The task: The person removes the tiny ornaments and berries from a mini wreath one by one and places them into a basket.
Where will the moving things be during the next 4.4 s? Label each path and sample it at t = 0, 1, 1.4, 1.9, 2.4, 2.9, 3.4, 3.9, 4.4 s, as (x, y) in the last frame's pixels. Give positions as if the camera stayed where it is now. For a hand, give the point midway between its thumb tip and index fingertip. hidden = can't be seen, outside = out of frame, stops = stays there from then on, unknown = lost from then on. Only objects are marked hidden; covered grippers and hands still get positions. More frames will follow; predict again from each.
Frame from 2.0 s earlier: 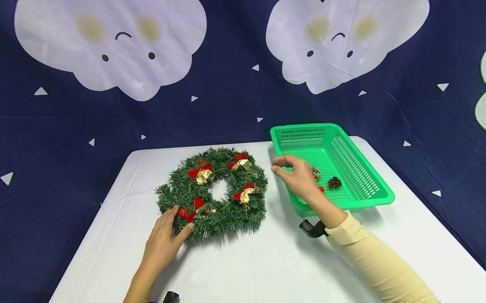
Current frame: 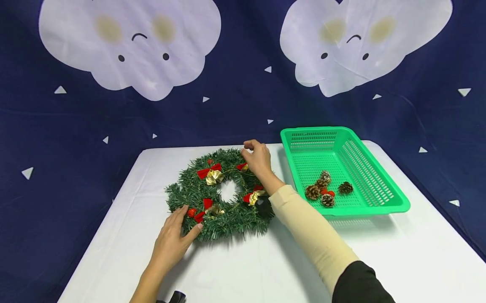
small red berry: hidden hidden hidden hidden hidden (243, 150) (248, 151) (257, 154) (278, 160)
right hand: (243, 146) (245, 154) (246, 156) (246, 157) (246, 155) (242, 149) (248, 148) (258, 152) (279, 159)

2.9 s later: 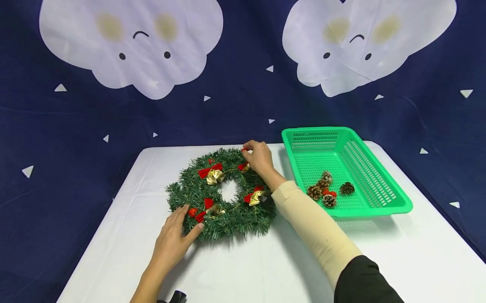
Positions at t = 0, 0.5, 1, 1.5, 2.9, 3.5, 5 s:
small red berry: (245, 150) (249, 150) (259, 154) (281, 160) (322, 173) (324, 191) (324, 191)
right hand: (243, 149) (249, 148) (259, 152) (281, 159) (323, 172) (322, 178) (253, 183)

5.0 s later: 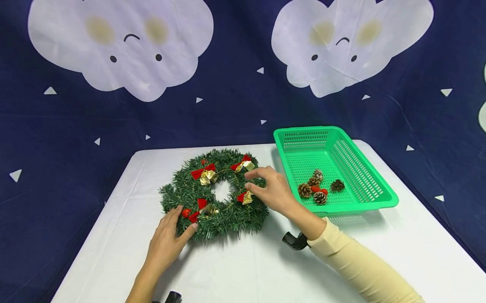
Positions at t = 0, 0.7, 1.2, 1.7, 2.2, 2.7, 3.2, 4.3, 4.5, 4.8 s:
red ball ornament: (186, 213) (186, 213) (186, 213) (186, 213) (185, 213) (186, 213) (185, 210) (201, 197) (207, 192) (219, 184)
right hand: (246, 182) (208, 191) (190, 202) (183, 210) (184, 212) (184, 213) (184, 209) (199, 196) (205, 192) (218, 185)

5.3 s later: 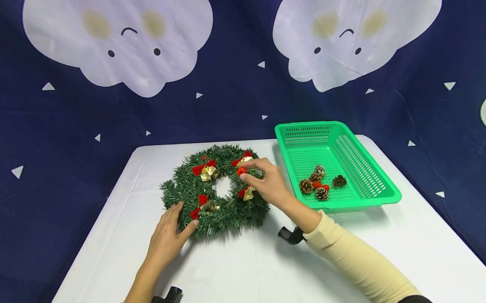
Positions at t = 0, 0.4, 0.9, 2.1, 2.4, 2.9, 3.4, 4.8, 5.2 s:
red ball ornament: (241, 172) (266, 166) (291, 164) (318, 167) (321, 168) (323, 172) hidden hidden hidden
right hand: (241, 172) (265, 165) (290, 163) (319, 166) (321, 168) (323, 173) (322, 173) (276, 154) (258, 150)

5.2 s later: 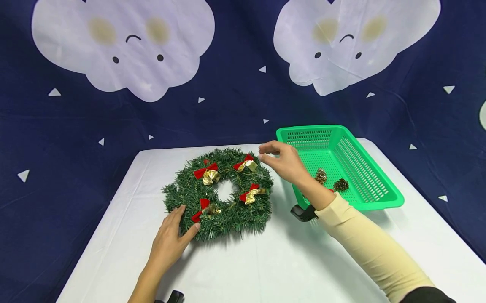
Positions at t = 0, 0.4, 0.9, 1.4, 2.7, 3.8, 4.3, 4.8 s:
right hand: (259, 153) (242, 150) (226, 148) (215, 149) (202, 157) (206, 161) (206, 159) (201, 154)

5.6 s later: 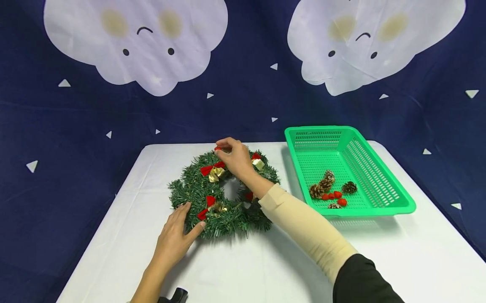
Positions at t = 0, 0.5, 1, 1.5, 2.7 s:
small red berry: (217, 149) (233, 147) (255, 147) (287, 155) hidden
right hand: (216, 147) (232, 146) (255, 146) (287, 155) unknown

